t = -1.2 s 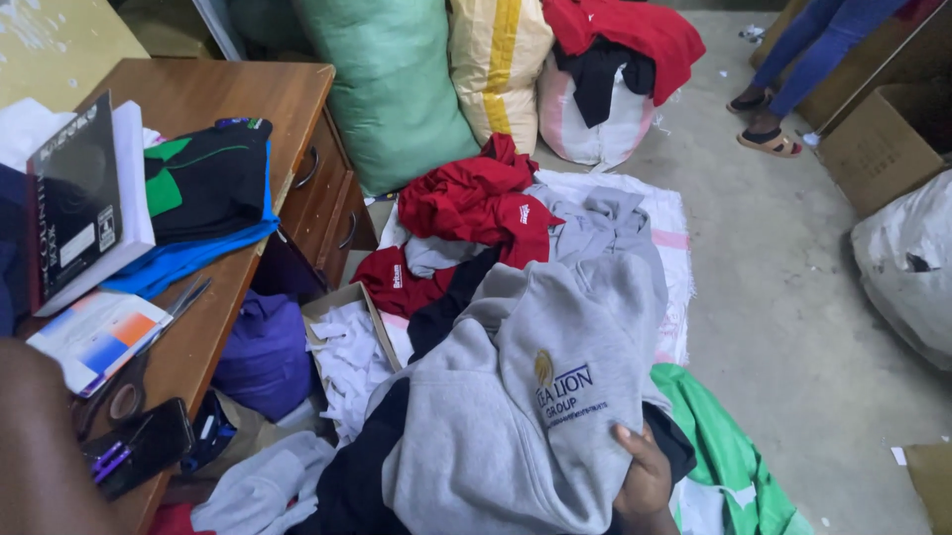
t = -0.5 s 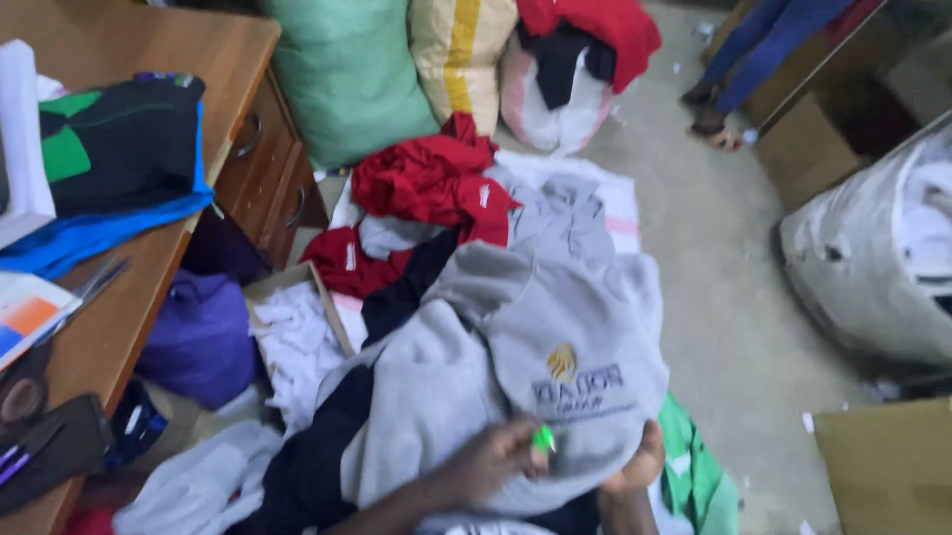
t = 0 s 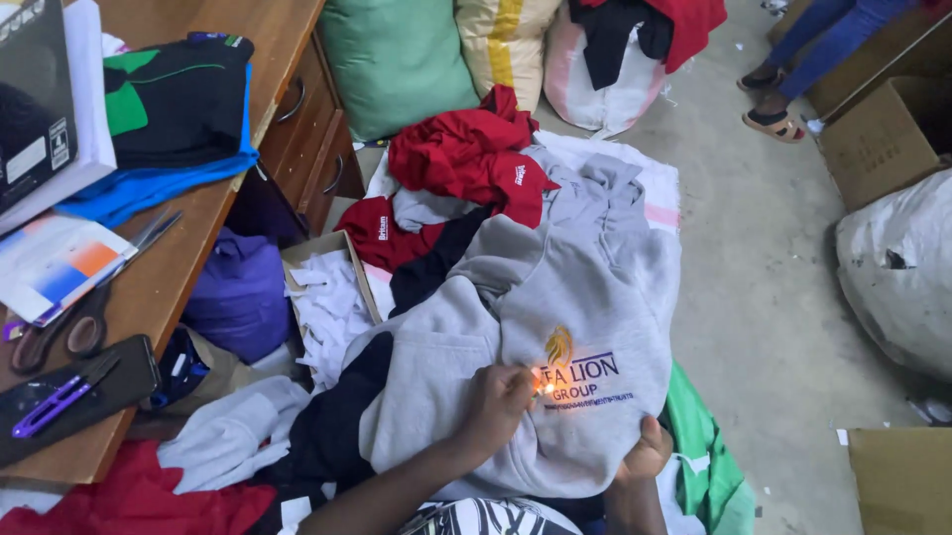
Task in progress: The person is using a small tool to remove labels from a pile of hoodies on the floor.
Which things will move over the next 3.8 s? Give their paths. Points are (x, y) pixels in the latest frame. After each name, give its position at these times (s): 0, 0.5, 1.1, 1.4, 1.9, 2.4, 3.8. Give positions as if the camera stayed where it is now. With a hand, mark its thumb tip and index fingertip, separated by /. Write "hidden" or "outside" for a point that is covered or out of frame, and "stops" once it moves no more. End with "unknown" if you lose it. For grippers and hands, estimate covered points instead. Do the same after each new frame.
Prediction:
small green lighter: (533, 385) (538, 381) (532, 377) (543, 365) hidden hidden (544, 387)
left hand: (529, 383)/(527, 406) (543, 382)/(536, 409) (532, 370)/(520, 404) (544, 364)/(531, 394) (586, 356)/(556, 391) (591, 377)/(557, 408) (549, 385)/(523, 415)
right hand: (645, 426)/(622, 383) (645, 428)/(621, 378) (643, 438)/(625, 397) (636, 439)/(618, 395) (633, 433)/(611, 388) (636, 420)/(613, 382) (665, 412)/(642, 373)

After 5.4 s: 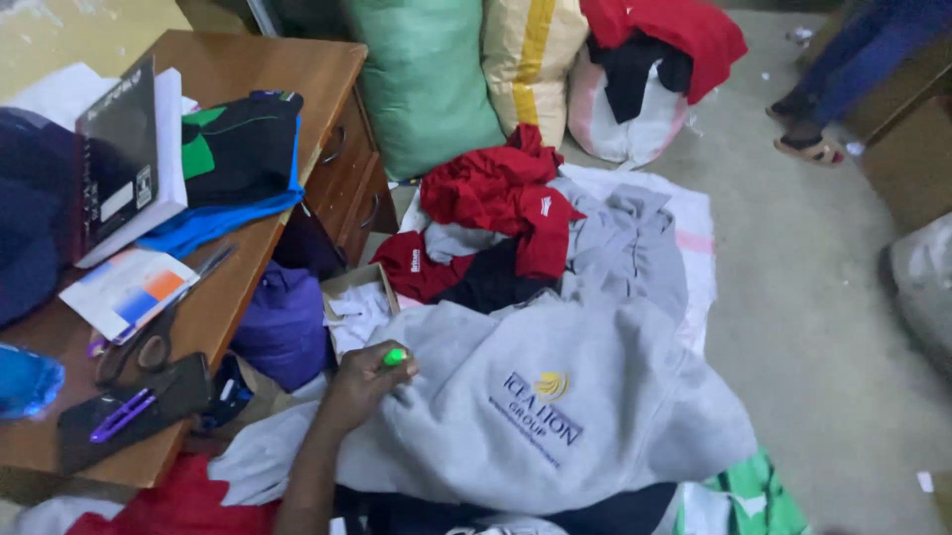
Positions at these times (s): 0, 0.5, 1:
grey hoodie with ICEA Lion logo: (543, 401) (526, 405) (497, 385)
small green lighter: (394, 358) (446, 428) (396, 358)
left hand: (416, 378)/(417, 366) (466, 456)/(478, 443) (410, 379)/(415, 359)

